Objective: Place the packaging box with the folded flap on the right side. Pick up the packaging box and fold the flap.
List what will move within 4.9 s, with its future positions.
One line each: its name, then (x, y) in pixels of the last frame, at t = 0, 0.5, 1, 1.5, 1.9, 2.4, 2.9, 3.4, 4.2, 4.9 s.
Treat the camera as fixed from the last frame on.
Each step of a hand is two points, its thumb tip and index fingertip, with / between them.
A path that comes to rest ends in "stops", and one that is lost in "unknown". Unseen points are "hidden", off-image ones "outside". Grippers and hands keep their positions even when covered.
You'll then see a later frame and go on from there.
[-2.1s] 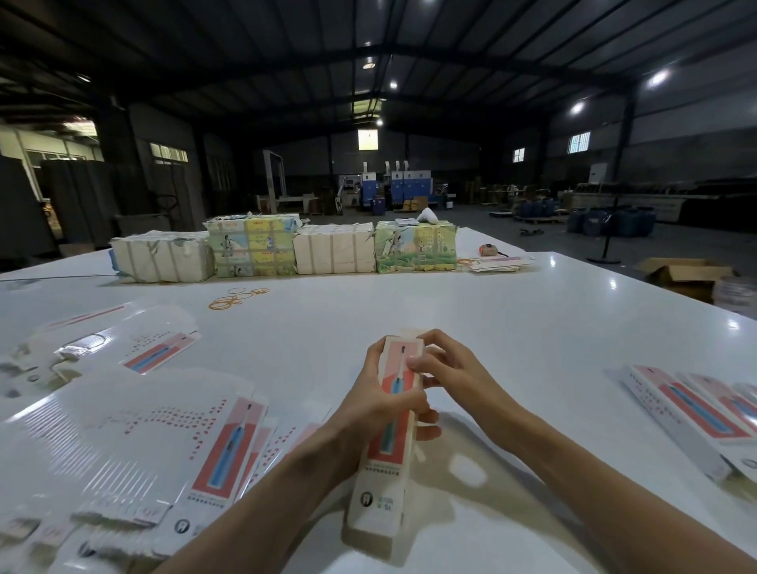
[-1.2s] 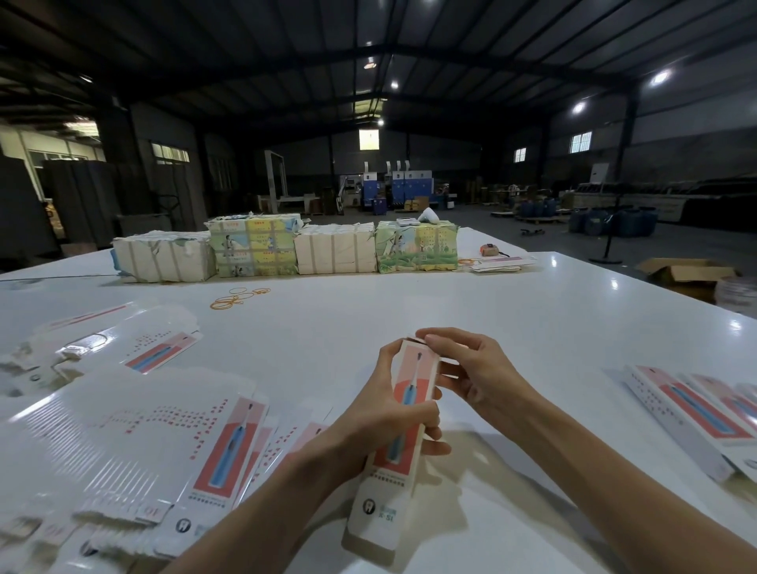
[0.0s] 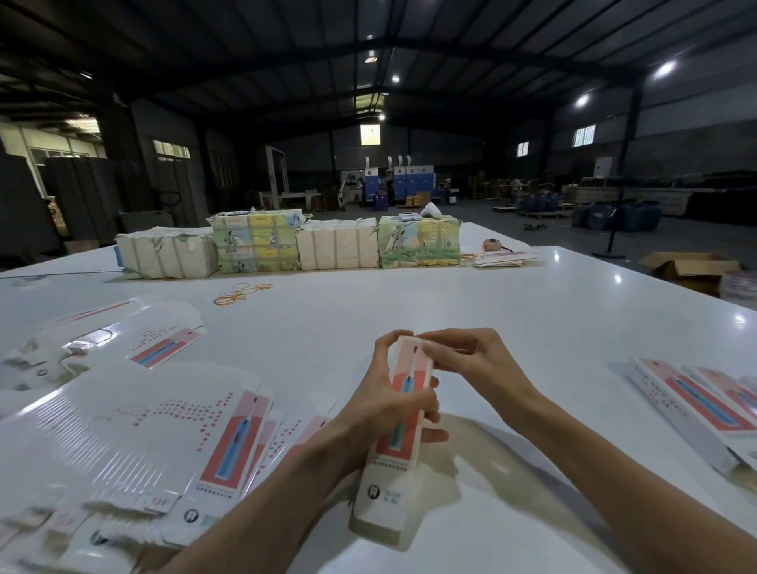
white and red toothbrush box: (399, 427) (405, 378) (636, 393) (713, 412) stops
white and red toothbrush box: (228, 453) (228, 453) (228, 453) (228, 453) (228, 453) (233, 470) (228, 455) (323, 392) (397, 422) (388, 416)
left hand: (444, 404)/(415, 332) (385, 332)/(391, 324) (420, 398)/(439, 399) (419, 404)/(441, 414) (394, 392)/(409, 400) (278, 436)/(236, 409) (269, 423)/(212, 380) (342, 347)/(341, 351) (389, 335)/(431, 365) (406, 330)/(432, 376)
right hand: (427, 341)/(416, 337) (377, 398)/(391, 351) (619, 401)/(624, 362) (599, 369)/(604, 356) (423, 373)/(427, 378) (432, 367)/(425, 376) (431, 370)/(420, 379) (426, 361)/(415, 367) (421, 335)/(416, 345) (428, 323)/(415, 329)

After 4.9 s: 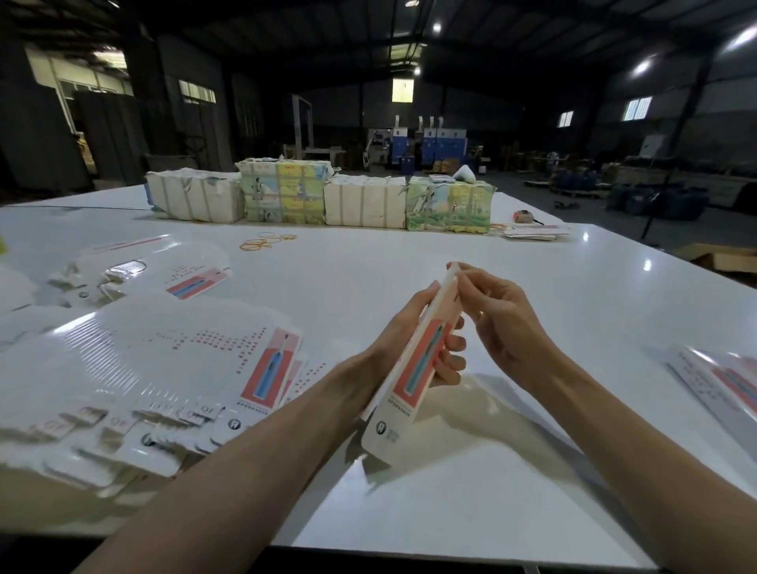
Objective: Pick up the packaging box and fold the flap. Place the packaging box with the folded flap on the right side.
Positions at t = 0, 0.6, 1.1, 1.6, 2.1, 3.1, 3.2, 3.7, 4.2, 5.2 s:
white and red toothbrush box: (416, 365) (433, 354) (421, 367) (424, 373) (420, 375) (415, 372) (416, 374) (431, 343) (642, 364) (738, 402)
left hand: (439, 287)/(459, 335) (418, 277)/(422, 259) (464, 347)/(438, 288) (472, 358)/(445, 289) (466, 363)/(446, 293) (455, 352)/(430, 286) (457, 355)/(432, 288) (411, 279)/(424, 296) (458, 351)/(478, 357) (440, 368)/(468, 378)
right hand: (462, 282)/(448, 287) (447, 290)/(449, 267) (461, 285)/(448, 291) (474, 299)/(459, 285) (468, 289)/(457, 289) (458, 296)/(451, 295) (461, 298)/(453, 300) (404, 346)/(425, 309) (617, 374)/(629, 335) (465, 327)/(463, 336)

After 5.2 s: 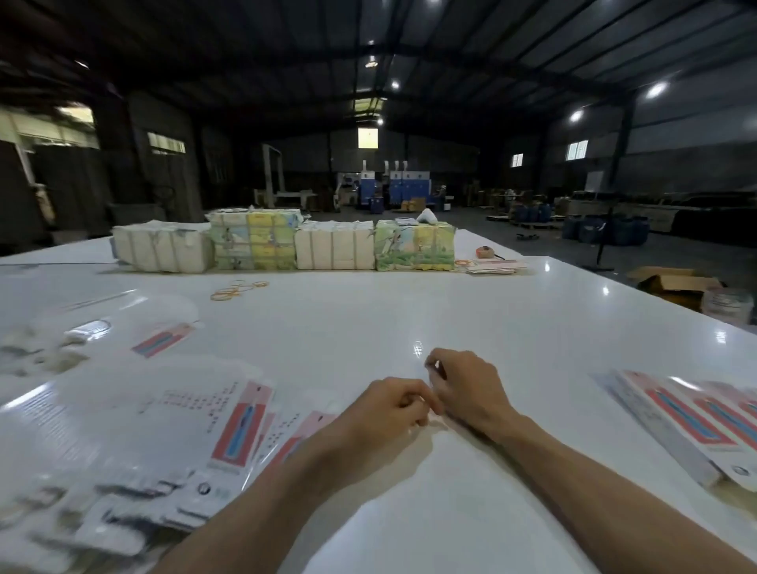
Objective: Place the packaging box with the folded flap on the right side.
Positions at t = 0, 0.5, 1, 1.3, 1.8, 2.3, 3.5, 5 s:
white and red toothbrush box: (233, 436) (235, 450) (226, 439) (256, 412) (401, 420) (398, 425) (386, 409) (396, 417)
left hand: (412, 409)/(441, 418) (287, 412)/(240, 380) (275, 410)/(230, 385) (289, 362)/(272, 364) (407, 346)/(428, 374) (386, 336)/(421, 372) (392, 327)/(424, 361) (435, 382)/(416, 338)
right hand: (435, 366)/(434, 375) (442, 360)/(435, 370) (442, 362)/(434, 370) (441, 361)/(432, 370) (450, 335)/(443, 324) (416, 358)/(408, 346) (416, 338)/(417, 322) (437, 326)/(426, 330)

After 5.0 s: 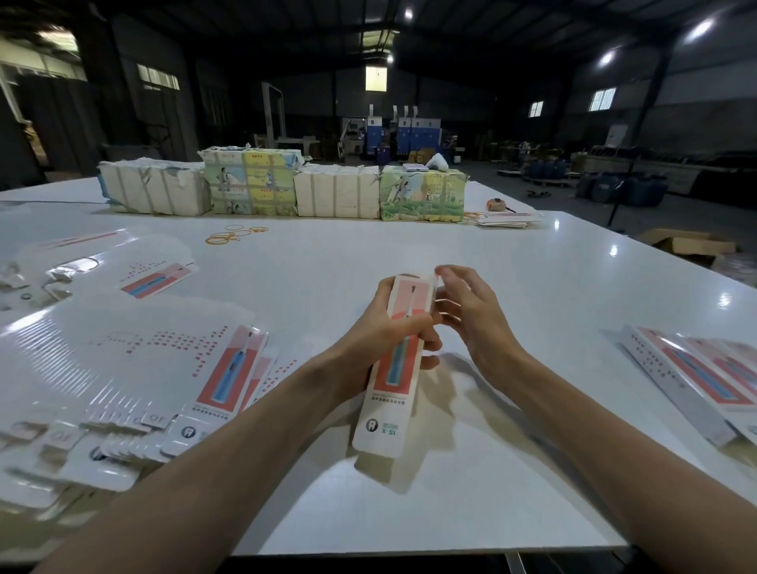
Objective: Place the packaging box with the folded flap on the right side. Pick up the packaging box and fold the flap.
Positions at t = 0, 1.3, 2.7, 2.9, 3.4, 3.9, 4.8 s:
white and red toothbrush box: (395, 365) (396, 374) (409, 339) (441, 304) (673, 370) (705, 380) (705, 380)
left hand: (438, 331)/(419, 284) (445, 350)/(422, 283) (390, 271)/(384, 270) (419, 288)/(408, 274) (439, 358)/(456, 366) (435, 358)/(452, 365) (273, 361)/(224, 334)
right hand: (444, 273)/(430, 278) (443, 286)/(429, 283) (387, 322)/(400, 300) (425, 315)/(438, 283) (657, 363)/(662, 341) (537, 301)/(539, 305) (439, 305)/(433, 317)

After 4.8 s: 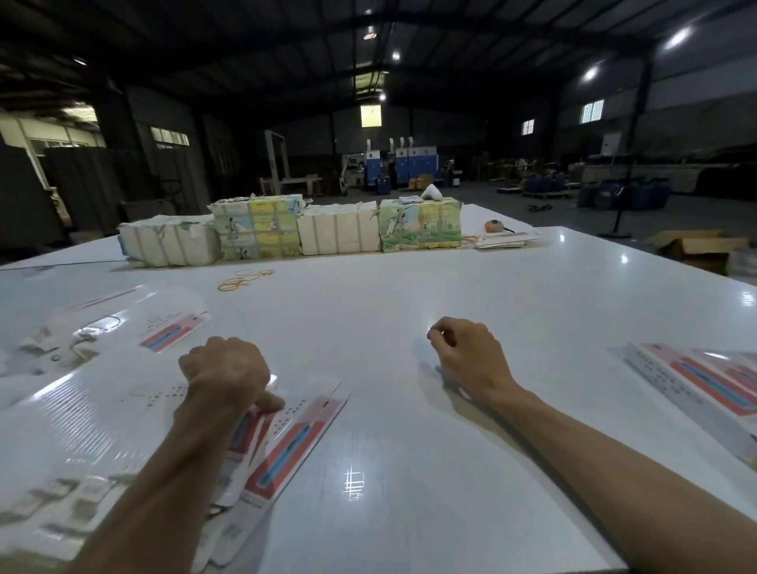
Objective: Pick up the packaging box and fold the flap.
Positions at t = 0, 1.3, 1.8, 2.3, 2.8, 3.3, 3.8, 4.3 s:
white and red toothbrush box: (237, 436) (406, 399) (393, 391) (403, 400) (395, 392) (406, 381) (401, 382) (400, 396)
left hand: (283, 402)/(237, 380) (403, 319)/(438, 352) (375, 311)/(414, 339) (394, 317)/(432, 356) (413, 313)/(431, 357) (384, 308)/(410, 315) (438, 349)/(401, 293) (443, 367)/(416, 312)
right hand: (438, 334)/(434, 346) (431, 312)/(425, 300) (413, 321)/(413, 298) (416, 317)/(416, 321) (423, 299)/(415, 307) (415, 310)/(416, 293) (418, 305)/(416, 294) (441, 302)/(431, 294)

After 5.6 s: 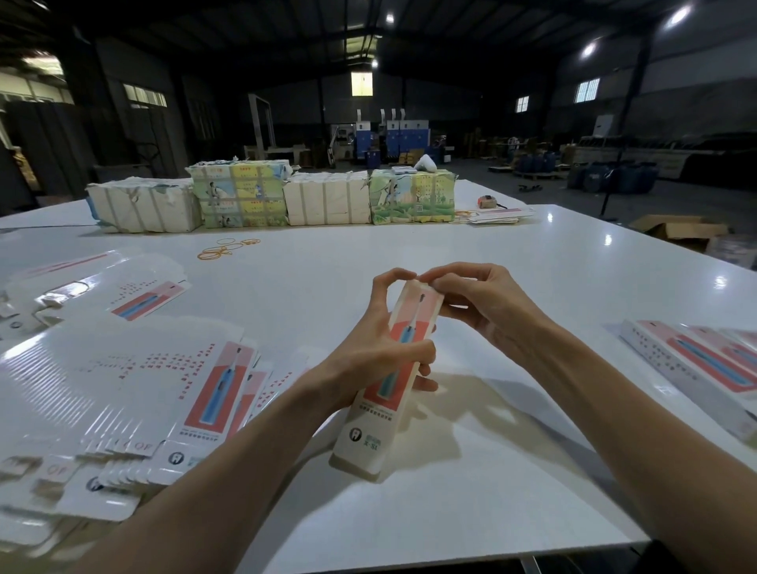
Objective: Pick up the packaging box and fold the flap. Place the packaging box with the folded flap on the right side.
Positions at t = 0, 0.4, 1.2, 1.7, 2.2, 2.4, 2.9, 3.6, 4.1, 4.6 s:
white and red toothbrush box: (389, 375) (374, 369) (395, 347) (612, 337) (732, 367) (743, 375) stops
white and red toothbrush box: (212, 400) (212, 400) (212, 400) (212, 400) (212, 400) (212, 400) (212, 400) (203, 404) (356, 341) (405, 382)
left hand: (438, 355)/(416, 277) (429, 345)/(401, 268) (380, 277)/(384, 283) (439, 367)/(448, 367) (441, 367)/(447, 362) (432, 365)/(443, 367) (350, 331)/(355, 334) (256, 375)/(208, 352) (387, 302)/(384, 306) (428, 325)/(426, 335)
right hand: (438, 284)/(424, 283) (416, 284)/(411, 282) (378, 313)/(391, 293) (569, 345)/(581, 320) (649, 354)/(662, 327) (520, 307)/(530, 304) (447, 318)/(445, 330) (443, 319)/(435, 327) (441, 301)/(432, 304) (423, 301)/(418, 295)

